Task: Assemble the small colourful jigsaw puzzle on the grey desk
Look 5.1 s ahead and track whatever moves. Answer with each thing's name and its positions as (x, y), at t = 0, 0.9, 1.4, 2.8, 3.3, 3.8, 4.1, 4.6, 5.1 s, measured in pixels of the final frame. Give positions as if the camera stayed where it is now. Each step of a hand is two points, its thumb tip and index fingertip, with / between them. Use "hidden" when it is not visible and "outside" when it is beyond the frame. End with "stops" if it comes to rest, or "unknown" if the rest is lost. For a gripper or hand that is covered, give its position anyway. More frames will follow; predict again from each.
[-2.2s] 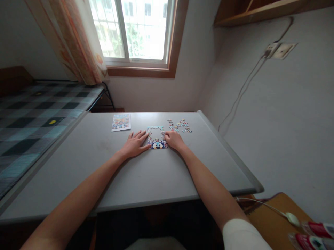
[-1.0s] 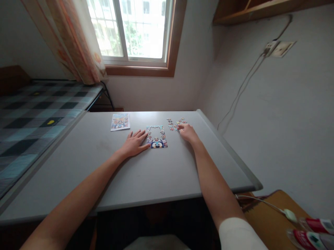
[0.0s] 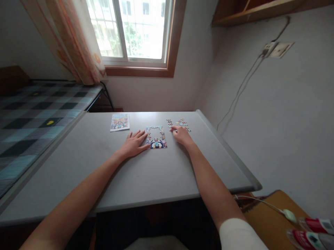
right hand: (175, 132)/(169, 128) (177, 129)/(177, 124) (176, 128)/(181, 121) (174, 126)/(175, 120) (169, 127)/(171, 118) (171, 126)/(175, 117) (175, 126)/(178, 118) (175, 127)/(176, 120) (184, 126)/(192, 117)

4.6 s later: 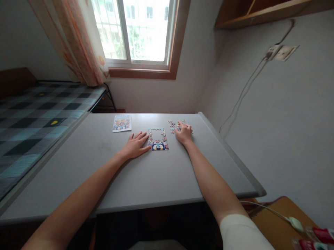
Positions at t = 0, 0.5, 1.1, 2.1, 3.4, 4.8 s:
right hand: (177, 129)/(179, 122) (186, 128)/(194, 119) (188, 130)/(191, 121) (176, 131)/(174, 123) (172, 130)/(172, 127) (175, 131)/(170, 129)

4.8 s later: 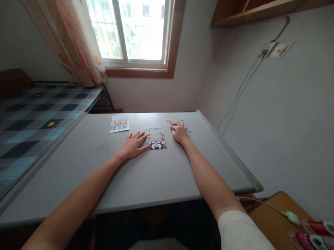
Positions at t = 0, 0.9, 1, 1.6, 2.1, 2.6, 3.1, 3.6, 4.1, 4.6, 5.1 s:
small colourful jigsaw piece: (170, 125) (171, 123) (169, 124) (150, 138) stops
right hand: (173, 130)/(168, 128) (174, 126)/(171, 124) (171, 126)/(168, 124) (151, 138)/(149, 139) (152, 139)/(150, 140) (153, 139)/(150, 141) (168, 127)/(165, 127) (199, 124)/(197, 122) (193, 127)/(191, 126) (193, 127)/(190, 127) (192, 129)/(190, 128)

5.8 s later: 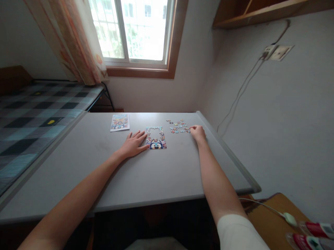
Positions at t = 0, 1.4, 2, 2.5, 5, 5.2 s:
right hand: (191, 130)/(189, 129) (186, 128)/(185, 123) (189, 129)/(190, 121) (190, 128)/(188, 125) unknown

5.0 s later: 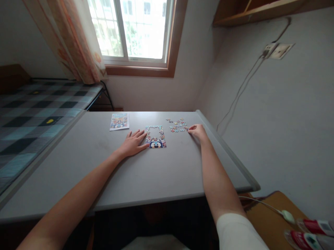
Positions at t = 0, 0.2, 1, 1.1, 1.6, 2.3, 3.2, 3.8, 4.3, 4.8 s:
small colourful jigsaw piece: hidden (186, 128) (164, 135) (165, 133) (163, 135) (160, 136) stops

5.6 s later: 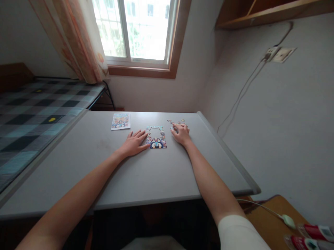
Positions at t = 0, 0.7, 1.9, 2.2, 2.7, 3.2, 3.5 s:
right hand: (173, 130)/(172, 124) (173, 130)/(173, 125) (173, 130)/(172, 124) (173, 130)/(172, 126) (173, 130)/(172, 125) (180, 129)/(181, 124) (179, 129)/(180, 125)

